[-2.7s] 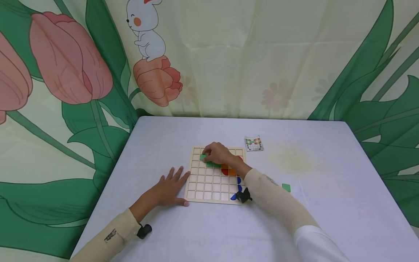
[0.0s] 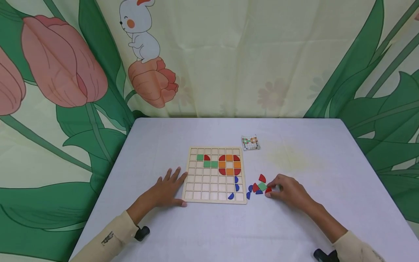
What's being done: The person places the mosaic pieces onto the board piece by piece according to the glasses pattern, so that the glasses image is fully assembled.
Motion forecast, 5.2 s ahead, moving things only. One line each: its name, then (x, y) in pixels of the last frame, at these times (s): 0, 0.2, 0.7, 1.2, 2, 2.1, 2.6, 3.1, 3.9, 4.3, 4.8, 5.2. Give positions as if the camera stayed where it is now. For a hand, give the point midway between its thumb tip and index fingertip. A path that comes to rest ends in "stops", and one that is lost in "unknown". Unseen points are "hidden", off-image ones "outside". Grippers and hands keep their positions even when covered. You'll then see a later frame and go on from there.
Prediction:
red quarter-circle mosaic piece: (268, 190) (269, 190) (268, 186) (252, 177) (218, 165) (215, 163) (202, 157) (195, 156) stops
right hand: (269, 192) (269, 193) (267, 191) (251, 180) (219, 166) (216, 165) (203, 158) (196, 157) (196, 158) (197, 159) (232, 164) (269, 179)

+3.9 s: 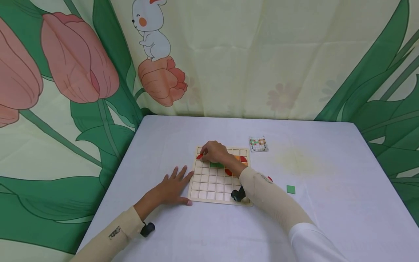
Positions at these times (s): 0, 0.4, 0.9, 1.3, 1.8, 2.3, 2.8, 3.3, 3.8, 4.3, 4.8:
green square mosaic piece: (291, 189) (291, 189) (291, 189) (291, 189) (292, 189) (292, 190) (291, 191) (283, 186) (263, 179) (243, 174) (221, 168)
right hand: (202, 157) (204, 159) (239, 165) (276, 181) (294, 191) (295, 193) (294, 193) (285, 187) (265, 179) (245, 175) (224, 169)

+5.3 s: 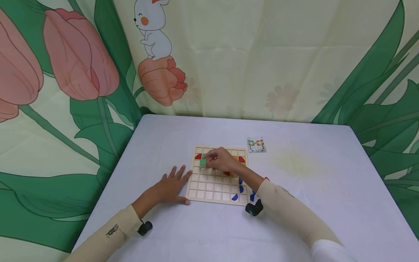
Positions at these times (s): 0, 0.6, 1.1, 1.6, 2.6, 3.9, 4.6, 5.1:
right hand: (206, 164) (200, 164) (199, 165) (199, 164) (230, 169) (270, 183) (272, 183) (261, 181)

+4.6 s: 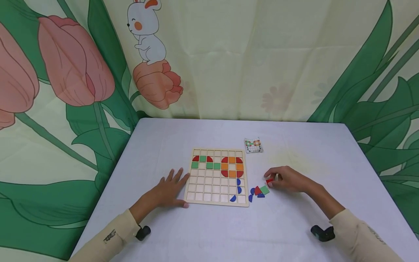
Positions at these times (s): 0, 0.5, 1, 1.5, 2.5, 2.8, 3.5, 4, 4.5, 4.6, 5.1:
red quarter-circle mosaic piece: (270, 180) (260, 177) (238, 174) (223, 173) (200, 172) (196, 172) stops
right hand: (269, 183) (257, 181) (236, 179) (223, 176) (201, 174) (197, 175) (197, 174) (198, 174) (222, 170) (230, 171) (259, 185)

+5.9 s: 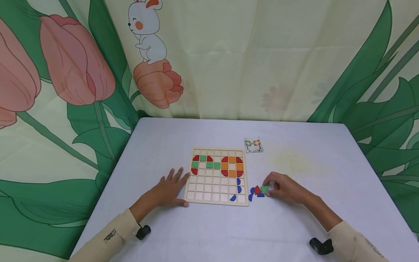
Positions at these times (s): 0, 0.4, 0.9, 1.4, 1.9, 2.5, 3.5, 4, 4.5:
green square mosaic piece: (264, 189) (264, 186) (248, 179) (230, 175) (214, 174) (203, 173) stops
right hand: (267, 191) (266, 187) (248, 181) (231, 177) (216, 175) (204, 174) (203, 173) (203, 173) (227, 177)

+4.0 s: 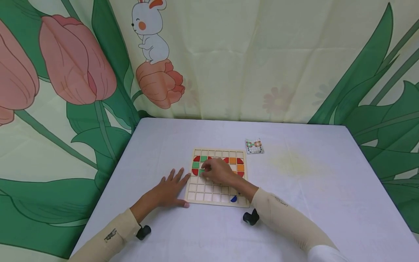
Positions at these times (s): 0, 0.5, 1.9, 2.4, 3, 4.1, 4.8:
red quarter-circle mosaic piece: (258, 192) (258, 192) (258, 189) (258, 189) (256, 185) (226, 171) (213, 172)
right hand: (203, 173) (228, 178) (259, 191) (258, 191) (255, 189) (226, 175) (212, 174)

